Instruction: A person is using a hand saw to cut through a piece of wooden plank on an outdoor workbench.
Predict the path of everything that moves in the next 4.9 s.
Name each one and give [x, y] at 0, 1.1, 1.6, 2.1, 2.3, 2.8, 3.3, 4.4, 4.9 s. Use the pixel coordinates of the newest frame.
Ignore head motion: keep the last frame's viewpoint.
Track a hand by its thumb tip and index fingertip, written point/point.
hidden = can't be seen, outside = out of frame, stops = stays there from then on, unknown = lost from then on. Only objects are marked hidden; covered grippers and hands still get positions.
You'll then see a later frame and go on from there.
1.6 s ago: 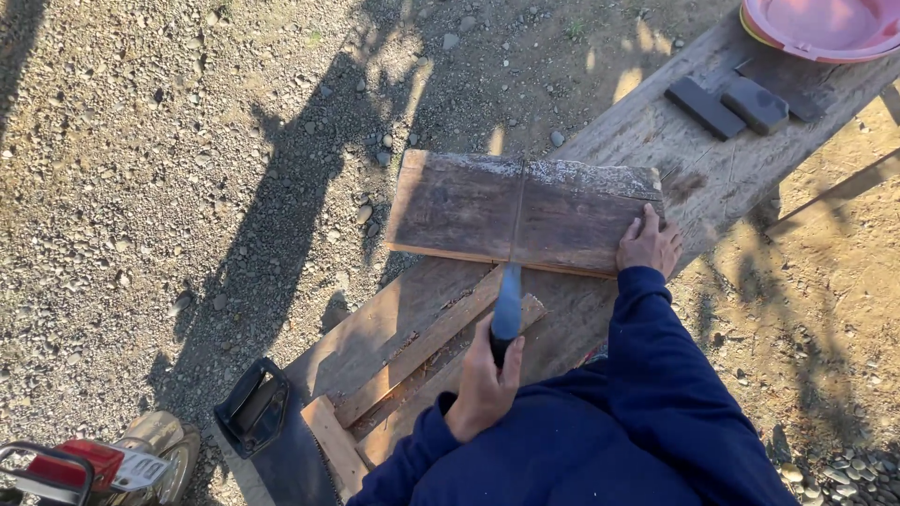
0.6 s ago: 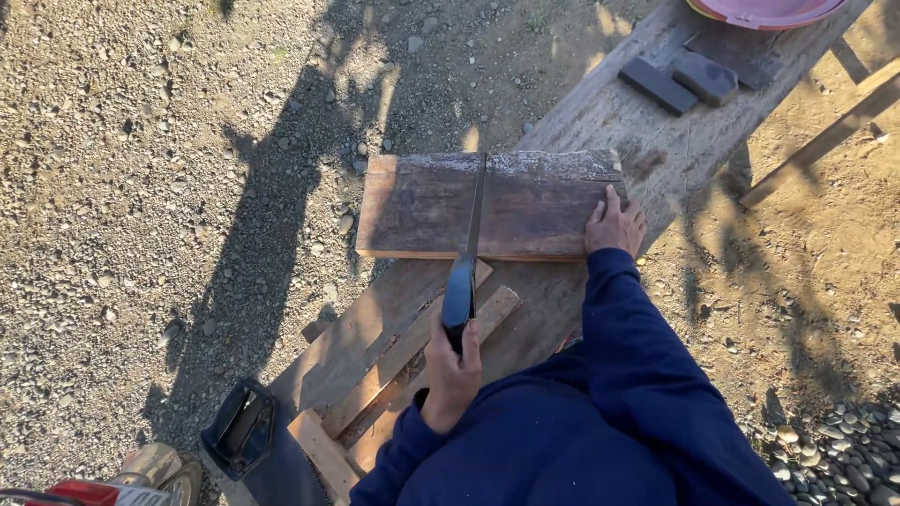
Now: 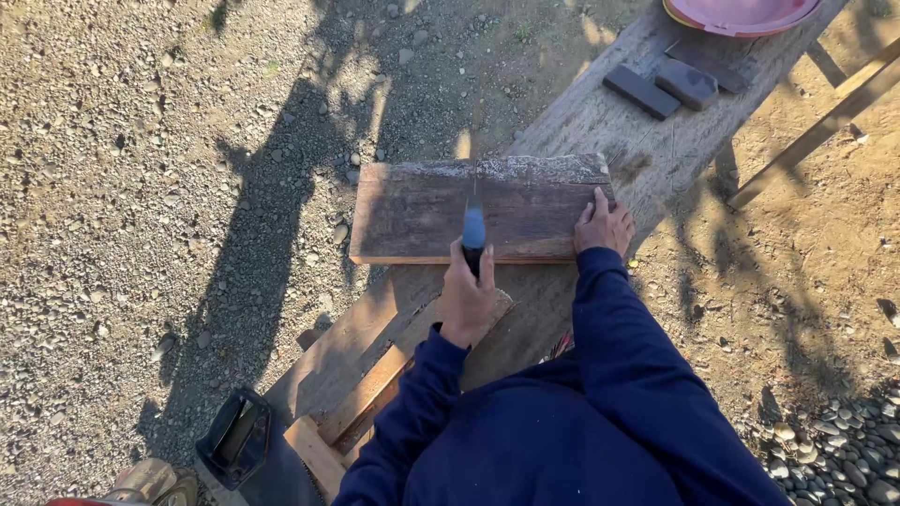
hand saw with dark blue handle: [474, 200] [457, 249] [467, 173] [459, 264] [464, 244] [466, 202] [469, 234] [471, 165] [463, 263]
left hand: [485, 248]/[477, 242] [464, 305]/[457, 299] [476, 214]/[469, 213] [468, 328]/[457, 324] [475, 296]/[464, 289] [475, 249]/[471, 245] [482, 276]/[469, 268] [481, 191]/[471, 195] [476, 311]/[469, 302]

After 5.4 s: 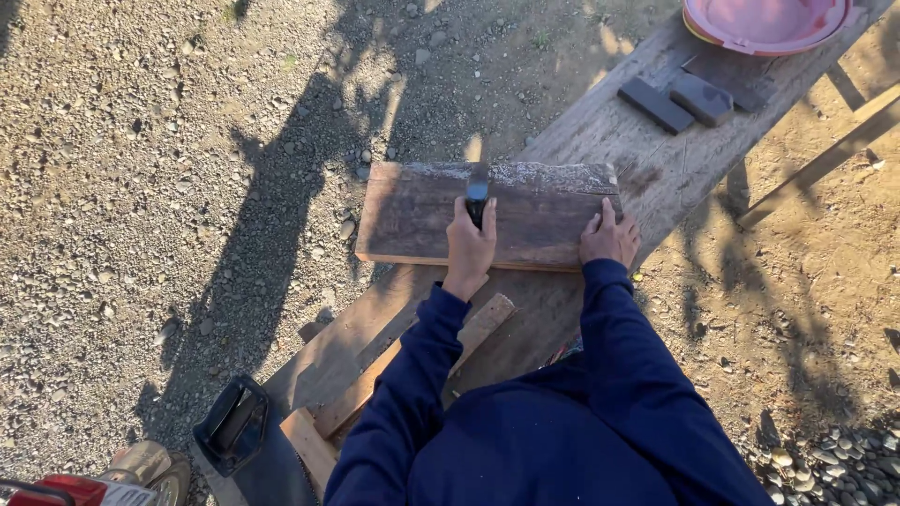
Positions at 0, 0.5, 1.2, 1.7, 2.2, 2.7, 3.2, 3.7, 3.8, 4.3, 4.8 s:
hand saw with dark blue handle: [480, 173] [455, 271] [464, 237] [470, 198] [468, 185] [463, 208] [453, 270] [474, 247] [472, 268] [465, 236] [461, 282]
left hand: [492, 208]/[481, 211] [463, 324]/[454, 314] [475, 283]/[470, 282] [483, 239]/[474, 238] [480, 230]/[474, 229] [473, 242]/[469, 241] [462, 326]/[456, 317] [486, 296]/[478, 292] [482, 329]/[471, 322] [470, 271]/[465, 273] [465, 339]/[457, 337]

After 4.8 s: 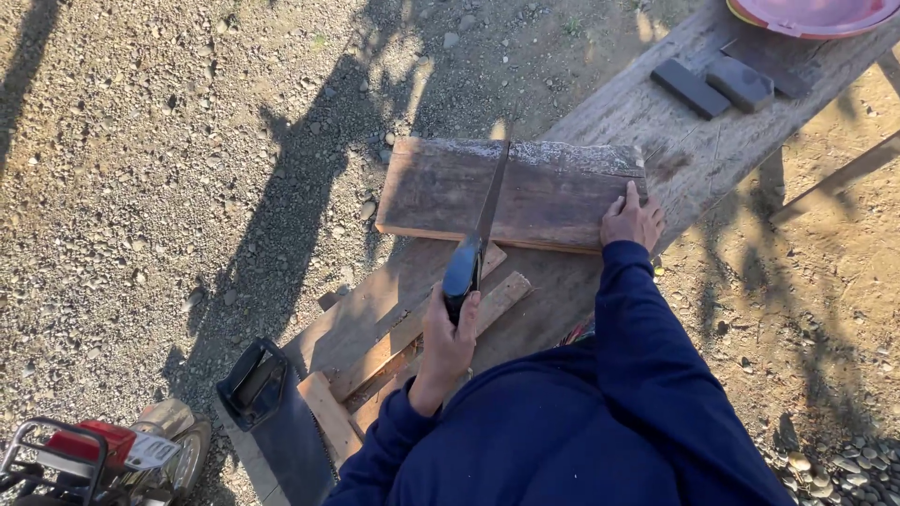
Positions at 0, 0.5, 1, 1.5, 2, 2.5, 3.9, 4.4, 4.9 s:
hand saw with dark blue handle: [477, 238] [497, 170] [510, 181] [490, 186] [490, 190] [480, 231] [479, 252] [462, 302] [449, 336]
wide weathered wooden plank: [512, 194] [512, 190] [512, 191] [514, 199] [519, 200] [521, 189] [523, 166] [513, 213] [512, 231]
left hand: [477, 293]/[470, 292] [507, 200]/[502, 199] [519, 236]/[509, 229] [497, 242]/[489, 238] [497, 243]/[488, 239] [479, 299]/[468, 289] [482, 327]/[471, 317] [434, 399]/[428, 391] [420, 427]/[409, 422]
right hand: [619, 196]/[632, 179] [623, 192]/[639, 175] [616, 193]/[634, 175] [550, 167]/[574, 134] [545, 183]/[568, 148] [545, 180]/[578, 143] [552, 176]/[572, 128] [551, 253]/[548, 216] [538, 290]/[538, 242]

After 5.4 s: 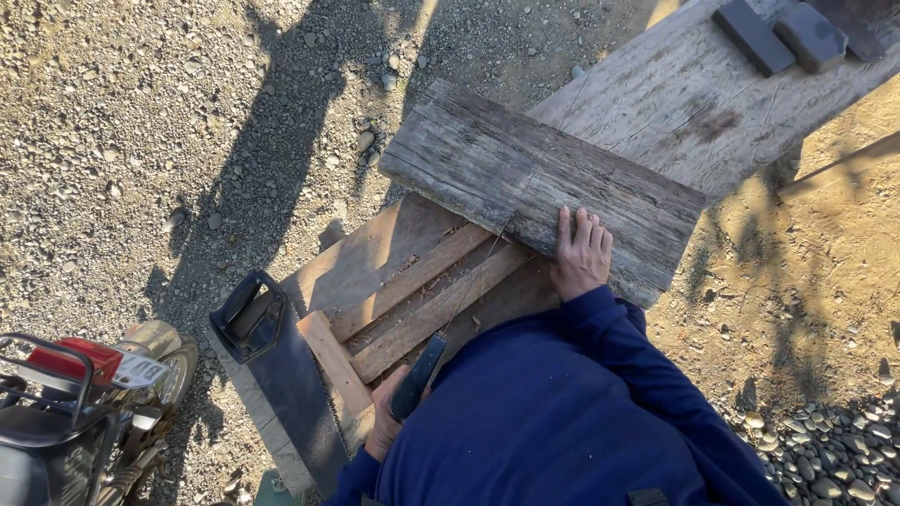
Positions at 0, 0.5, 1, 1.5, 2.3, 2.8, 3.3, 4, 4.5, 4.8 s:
hand saw with dark blue handle: [463, 298] [479, 258] [523, 158] [494, 227] [495, 205] [524, 161] [522, 151] [504, 200] [553, 80] [548, 84]
wide weathered wooden plank: [541, 190] [539, 172] [576, 86] [586, 88] [588, 86] [578, 94] [575, 89] [584, 85] [569, 85] [567, 72]
left hand: [430, 388]/[419, 379] [440, 364]/[432, 352] [509, 228]/[500, 221] [466, 325]/[458, 316] [461, 295]/[452, 295] [499, 243]/[490, 243] [490, 235]/[483, 229] [467, 294]/[463, 287] [535, 153]/[527, 159] [529, 165]/[522, 169]
right hand: [563, 258]/[567, 206] [574, 230]/[577, 180] [599, 99]/[630, 56] [604, 99]/[637, 33] [596, 103]/[642, 40] [598, 98]/[635, 43] [590, 110]/[631, 51] [596, 98]/[638, 34] [590, 95]/[621, 56] [588, 91]/[618, 49]

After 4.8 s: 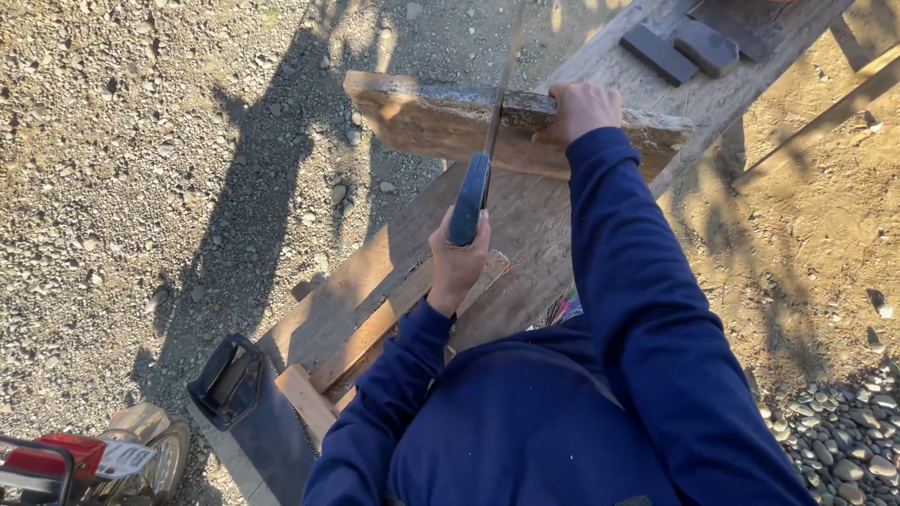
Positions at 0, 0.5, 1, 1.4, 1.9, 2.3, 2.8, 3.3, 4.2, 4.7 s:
hand saw with dark blue handle: [489, 143] [499, 142] [461, 281] [506, 160] [490, 233] [514, 144] [505, 170] [498, 222] [498, 220] [531, 110]
wide weathered wooden plank: [512, 128] [526, 130] [531, 144] [532, 143] [539, 129] [539, 122] [538, 127] [543, 134] [542, 126] [542, 126]
left hand: [485, 215]/[479, 220] [491, 214]/[488, 215] [440, 389]/[432, 378] [497, 234]/[492, 235] [471, 326]/[465, 320] [505, 230]/[499, 225] [489, 254]/[482, 257] [487, 308]/[480, 303] [490, 303]/[485, 304] [521, 180]/[515, 178]
right hand: [533, 142]/[553, 103] [529, 141]/[548, 102] [533, 152]/[556, 98] [538, 152]/[560, 119] [543, 143]/[564, 91] [544, 138]/[567, 97] [546, 142]/[565, 101] [546, 136]/[564, 91] [550, 126]/[569, 87] [550, 137]/[566, 99]

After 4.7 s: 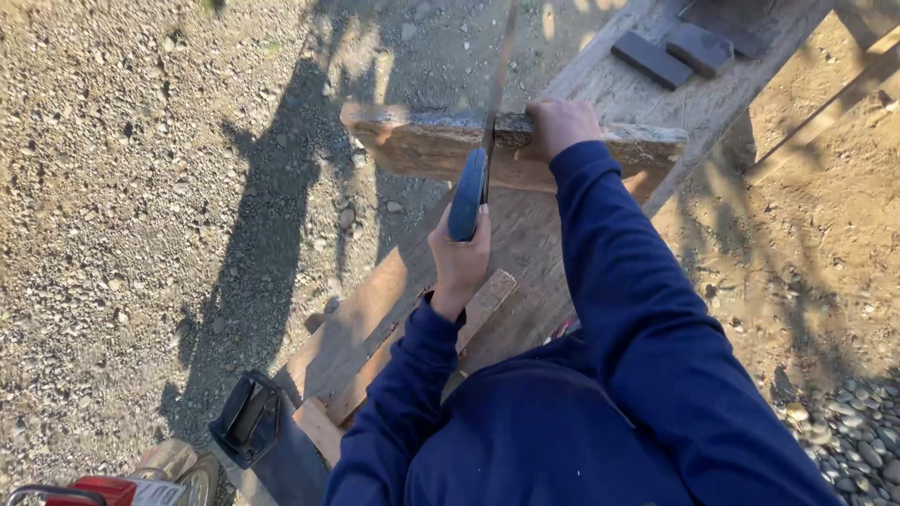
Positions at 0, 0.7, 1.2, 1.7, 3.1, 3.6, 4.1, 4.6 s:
hand saw with dark blue handle: [487, 141] [473, 233] [475, 219] [483, 175] [477, 299] [475, 304] [473, 314] [467, 273]
wide weathered wooden plank: [509, 149] [516, 146] [514, 146] [510, 157] [509, 243] [508, 238] [512, 246] [503, 229]
left hand: [484, 210]/[479, 208] [464, 320]/[460, 315] [469, 308]/[463, 309] [477, 248]/[473, 250] [462, 388]/[457, 381] [468, 392]/[464, 384] [467, 391]/[460, 394] [470, 349]/[456, 352]
right hand: [517, 160]/[530, 121] [520, 155]/[539, 111] [517, 146]/[538, 112] [522, 164]/[538, 123] [560, 316]/[564, 260] [562, 336]/[563, 290] [564, 312]/[552, 269] [569, 283]/[549, 238]

